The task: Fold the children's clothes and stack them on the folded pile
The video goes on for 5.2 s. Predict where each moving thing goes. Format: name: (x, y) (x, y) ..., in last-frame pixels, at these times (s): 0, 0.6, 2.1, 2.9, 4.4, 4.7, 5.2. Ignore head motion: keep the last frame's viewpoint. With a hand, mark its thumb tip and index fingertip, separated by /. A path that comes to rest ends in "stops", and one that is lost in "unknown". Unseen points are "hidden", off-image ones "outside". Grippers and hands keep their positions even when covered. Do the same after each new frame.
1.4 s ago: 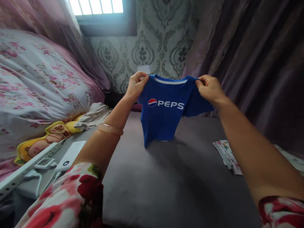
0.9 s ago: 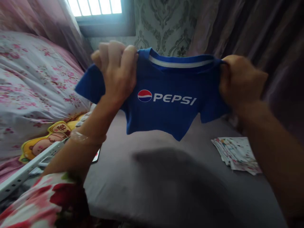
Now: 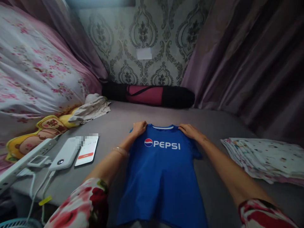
blue Pepsi T-shirt: (161, 170) (161, 156) (162, 155) (164, 156) (161, 151) stops
left hand: (147, 124)/(147, 126) (149, 117)/(148, 119) (169, 124)/(170, 121) (181, 133)/(177, 124) (134, 125)/(135, 123) (131, 123)/(133, 119) (128, 124)/(132, 122)
right hand: (178, 129)/(177, 128) (176, 122)/(176, 123) (189, 126)/(191, 131) (197, 127)/(194, 126) (145, 122)/(145, 118) (142, 123)/(144, 118) (140, 125)/(143, 119)

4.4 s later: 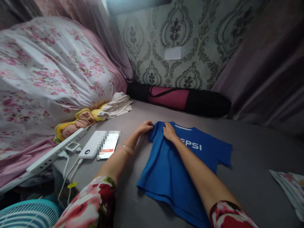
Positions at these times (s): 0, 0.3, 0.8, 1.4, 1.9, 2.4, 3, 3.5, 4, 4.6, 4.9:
blue Pepsi T-shirt: (180, 165) (180, 165) (179, 163) (179, 163) (179, 163) (182, 164) (181, 167) (182, 169) (182, 168) (181, 171) (183, 171)
left hand: (152, 128)/(154, 126) (150, 126)/(152, 122) (146, 126)/(150, 125) (146, 123)/(146, 124) (148, 122)/(148, 121) (144, 131)/(141, 131) (146, 192)/(143, 169) (141, 191)/(145, 171) (130, 180)/(139, 172) (131, 187)/(136, 187) (130, 190)/(134, 191)
right hand: (164, 127)/(165, 123) (161, 128)/(164, 123) (158, 129)/(162, 123) (158, 129)/(162, 124) (158, 129)/(162, 124) (191, 139)/(188, 137) outside/(222, 206) (236, 226)/(227, 213) outside/(227, 213) outside outside

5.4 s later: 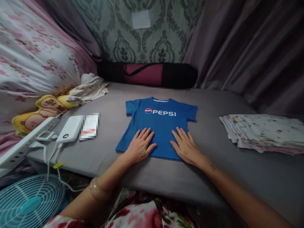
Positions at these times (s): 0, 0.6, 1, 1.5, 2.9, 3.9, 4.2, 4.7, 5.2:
left hand: (156, 145)/(155, 133) (150, 127)/(149, 124) (142, 120)/(142, 115) (131, 111)/(129, 113) (140, 145)/(141, 132) (199, 113)/(195, 112) (198, 111)/(196, 109) (189, 97)/(189, 98) (168, 101)/(165, 100)
right hand: (171, 141)/(172, 131) (170, 128)/(172, 121) (170, 126)/(172, 118) (141, 129)/(142, 121) (175, 149)/(171, 137) (194, 156)/(198, 155) (194, 155)/(197, 160) (190, 155)/(191, 152) (177, 159)/(169, 154)

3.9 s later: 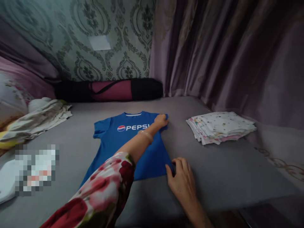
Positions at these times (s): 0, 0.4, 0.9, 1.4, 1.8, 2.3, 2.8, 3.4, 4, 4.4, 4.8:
left hand: (168, 120)/(166, 120) (168, 118)/(167, 116) (157, 107)/(157, 108) (140, 113)/(137, 113) (137, 117)/(135, 112) (129, 161)/(130, 151) (130, 161)/(130, 152) (130, 161)/(130, 152) (126, 165)/(126, 155) (91, 167)/(90, 161) (82, 174)/(87, 170)
right hand: (168, 165)/(172, 163) (167, 164)/(171, 168) (163, 167)/(163, 163) (151, 175)/(144, 172) (153, 143)/(148, 144) (139, 116)/(145, 112) (136, 118)/(139, 112) (134, 127)/(138, 120) (138, 148)/(142, 136) (130, 159)/(133, 146) (95, 190)/(93, 171)

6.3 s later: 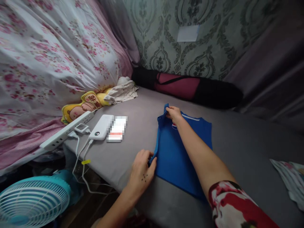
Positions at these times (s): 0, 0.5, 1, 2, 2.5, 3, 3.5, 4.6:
blue Pepsi T-shirt: (183, 152) (188, 153) (188, 152) (188, 153) (188, 155) (190, 154) (187, 154) (188, 151)
left hand: (154, 158)/(154, 159) (161, 172)/(169, 166) (159, 171)/(170, 163) (155, 171)/(169, 163) (156, 170)/(170, 161) (155, 174)/(171, 161) (160, 170)/(172, 162) (160, 178)/(168, 176)
right hand: (166, 108)/(165, 108) (181, 115)/(182, 114) (183, 122)/(185, 114) (189, 121)/(186, 122) (187, 121)/(186, 121) (186, 118)/(184, 117) (169, 116)/(173, 112) (160, 136)/(166, 128)

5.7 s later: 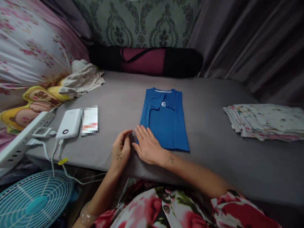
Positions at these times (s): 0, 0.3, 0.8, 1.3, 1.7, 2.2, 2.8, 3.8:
blue Pepsi T-shirt: (164, 119) (164, 119) (164, 119) (164, 119) (164, 119) (163, 118) (164, 116) (164, 112)
left hand: (128, 136)/(132, 132) (152, 141)/(151, 128) (152, 124)/(150, 115) (156, 125)/(151, 113) (151, 150)/(153, 136) (141, 146)/(152, 140) (140, 130)/(146, 128) (159, 131)/(161, 121)
right hand: (133, 146)/(136, 130) (169, 140)/(172, 126) (174, 129)/(177, 119) (169, 136)/(173, 124) (179, 153)/(175, 139) (188, 151)/(174, 140) (188, 139)/(179, 133) (171, 136)/(165, 124)

